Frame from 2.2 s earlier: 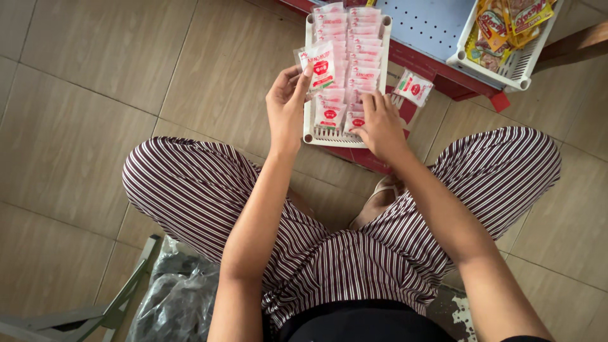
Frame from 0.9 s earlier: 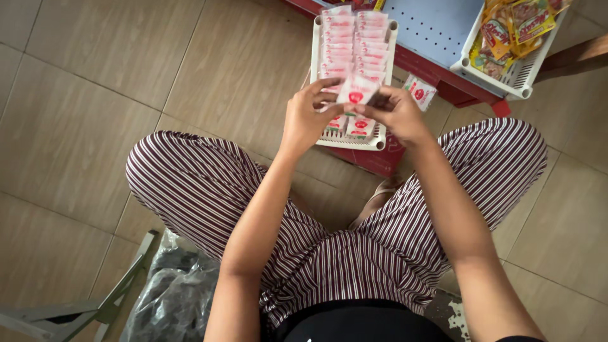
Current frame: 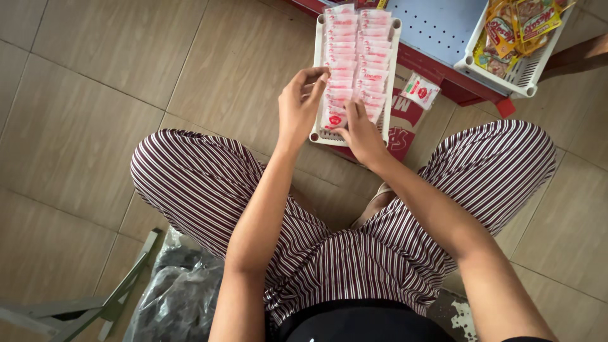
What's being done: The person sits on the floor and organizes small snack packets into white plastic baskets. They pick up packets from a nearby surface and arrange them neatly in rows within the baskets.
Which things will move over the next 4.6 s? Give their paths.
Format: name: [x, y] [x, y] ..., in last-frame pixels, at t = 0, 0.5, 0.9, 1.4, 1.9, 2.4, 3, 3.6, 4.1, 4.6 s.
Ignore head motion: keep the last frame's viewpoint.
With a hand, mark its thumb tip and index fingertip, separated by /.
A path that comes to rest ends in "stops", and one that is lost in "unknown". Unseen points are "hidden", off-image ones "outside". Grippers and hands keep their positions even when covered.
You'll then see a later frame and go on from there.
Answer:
white sachet with red logo: [421, 91] [421, 91] [418, 90] [421, 91] [387, 101] [357, 94] [365, 87] [367, 105] [332, 115] [331, 126]
left hand: [324, 76]/[323, 70] [326, 79]/[325, 75] [336, 82]/[334, 76] [345, 88]/[346, 83] [370, 114]/[363, 93] [361, 107]/[358, 93] [362, 107]/[359, 91] [353, 107]/[350, 88] [323, 75]/[326, 74] [324, 83]/[329, 82]
right hand: [334, 130]/[345, 106] [334, 129]/[344, 100] [399, 87]/[414, 76] [426, 92]/[431, 89] [393, 90]/[393, 87] [380, 87]/[377, 84] [373, 98]/[374, 89] [369, 115]/[371, 101] [331, 128]/[336, 116] [334, 126]/[350, 110]

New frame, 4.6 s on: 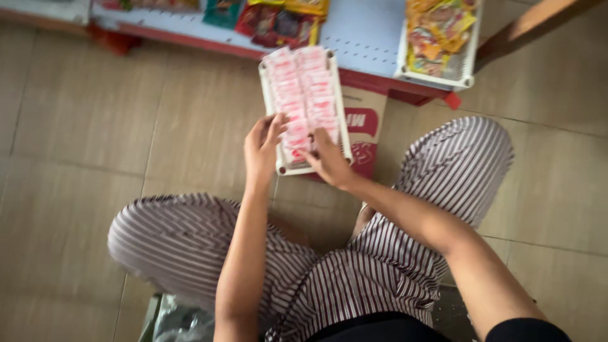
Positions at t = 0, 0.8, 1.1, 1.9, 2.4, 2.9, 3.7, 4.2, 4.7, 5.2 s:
white plastic basket of pink-and-white sachets: [305, 112] [319, 109] [330, 100] stops
white sachet with red logo: [298, 152] [315, 142] [323, 137] stops
white sachet with red logo: hidden hidden hidden hidden hidden [461, 38] [399, 64] [383, 61] [386, 56] [404, 68]
bunch of yellow-orange seasoning packets: [441, 26] [459, 10] [465, 9] [473, 4] [472, 10] stops
left hand: [276, 118]/[282, 115] [348, 118]/[347, 90] [415, 97]/[414, 69] [414, 84]/[422, 70] [410, 82]/[421, 69] [411, 82]/[420, 69] [400, 68]/[392, 70] [379, 68]/[375, 67] [382, 65]/[380, 61] [387, 62]/[392, 64]
right hand: [300, 152]/[310, 134] [425, 58]/[440, 36] [421, 47]/[436, 14] [445, 39]/[451, 17] [419, 50]/[432, 34] [480, 27]/[481, 30] [429, 52]/[434, 53] [420, 61]/[425, 61] [422, 58]/[427, 57] [460, 39]/[458, 34]

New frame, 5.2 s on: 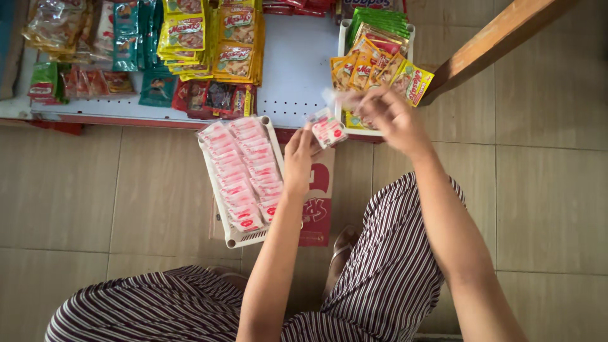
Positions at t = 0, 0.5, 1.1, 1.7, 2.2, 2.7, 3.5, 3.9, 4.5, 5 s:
white sachet with red logo: [328, 129] hidden hidden hidden hidden hidden [209, 187] [213, 188] stops
white sachet with red logo: [340, 99] [308, 132] [304, 134] [306, 134] [275, 161] [255, 182] [281, 196] [276, 196] [278, 194] [273, 194]
bunch of yellow-orange seasoning packets: [380, 76] [379, 81] [386, 52] [360, 96] [344, 106] stops
left hand: [307, 127]/[317, 125] [307, 136]/[305, 132] [304, 137]/[303, 133] [306, 138]/[303, 134] [274, 168]/[268, 161] [244, 196]/[241, 191] [201, 194]/[207, 192] [203, 193]/[211, 189] stops
right hand: [365, 106]/[363, 102] [350, 112]/[364, 67] [390, 69]/[398, 55] [353, 111]/[348, 89] [298, 138]/[290, 133] [270, 168]/[269, 168] [285, 193]/[287, 192] [280, 204]/[274, 178] [281, 206]/[270, 178] [273, 205]/[267, 173]

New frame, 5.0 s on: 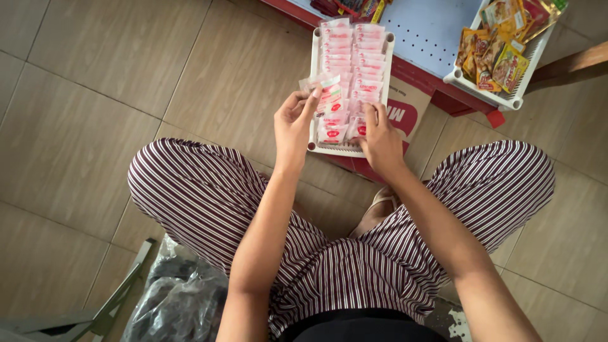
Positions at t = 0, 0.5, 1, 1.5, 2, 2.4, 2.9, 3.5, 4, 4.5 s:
white sachet with red logo: [327, 95] [327, 94] [329, 96] [357, 120] [370, 121] [365, 117] [360, 119] [363, 120] [375, 113] [358, 134]
left hand: [316, 94]/[320, 96] [317, 93]/[320, 97] [319, 93]/[323, 96] [346, 112]/[348, 111] [360, 116]/[359, 114] [334, 100]/[348, 106] [350, 113]/[350, 100] [358, 118]/[353, 115] [325, 128]/[326, 119] [324, 122]/[323, 119]
right hand: [351, 140]/[364, 104] [353, 143]/[364, 106] [353, 146]/[365, 101] [370, 127]/[367, 116] [375, 125]/[372, 116] [378, 128]/[374, 116] [380, 111]/[379, 92] [372, 123]/[373, 113] [387, 112]/[383, 111] [364, 136]/[365, 127]

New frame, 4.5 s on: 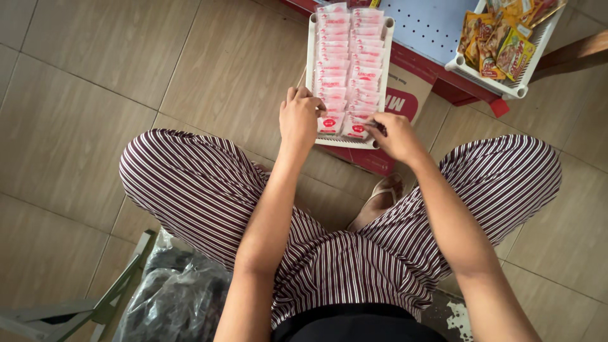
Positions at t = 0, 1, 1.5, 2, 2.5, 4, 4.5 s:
white sachet with red logo: hidden hidden hidden hidden hidden outside [386, 80]
left hand: [323, 114]/[322, 111] [332, 107]/[325, 73] [315, 80]/[301, 49] [318, 55]/[315, 17] [318, 44]/[314, 11] [321, 41]/[308, 10] [352, 80]/[353, 64]
right hand: [364, 128]/[365, 120] [346, 110]/[366, 75] [359, 79]/[387, 45] [347, 19]/outside [337, 17]/[337, 3] outside [393, 95]/[404, 79]

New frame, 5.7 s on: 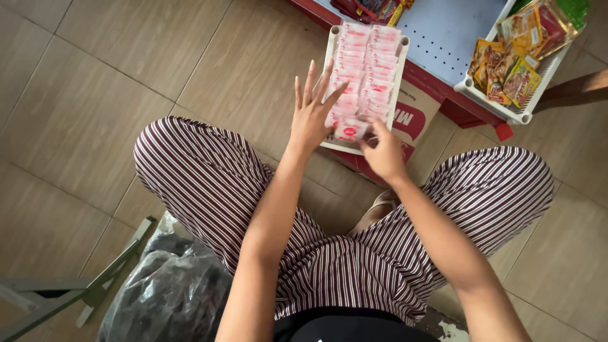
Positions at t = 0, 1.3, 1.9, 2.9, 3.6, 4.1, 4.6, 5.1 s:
white plastic basket of pink-and-white sachets: [361, 91] [361, 91] [361, 91] [361, 91] [356, 90] [373, 97] [413, 78] [430, 61]
white sachet with red logo: [351, 130] [355, 133] hidden [362, 138] stops
left hand: [334, 127]/[349, 80] [327, 115]/[323, 87] [328, 98]/[324, 76] [311, 58]/[322, 45] [316, 107]/[313, 97] [332, 104]/[331, 93] [368, 77]/[372, 67] [391, 122]/[382, 78]
right hand: [351, 139]/[359, 117] [358, 117]/[384, 92] [331, 124]/[340, 87] [370, 74]/[404, 47] [381, 132]/[390, 116] [389, 145]/[395, 133] [420, 122]/[428, 115] [431, 110]/[449, 104]

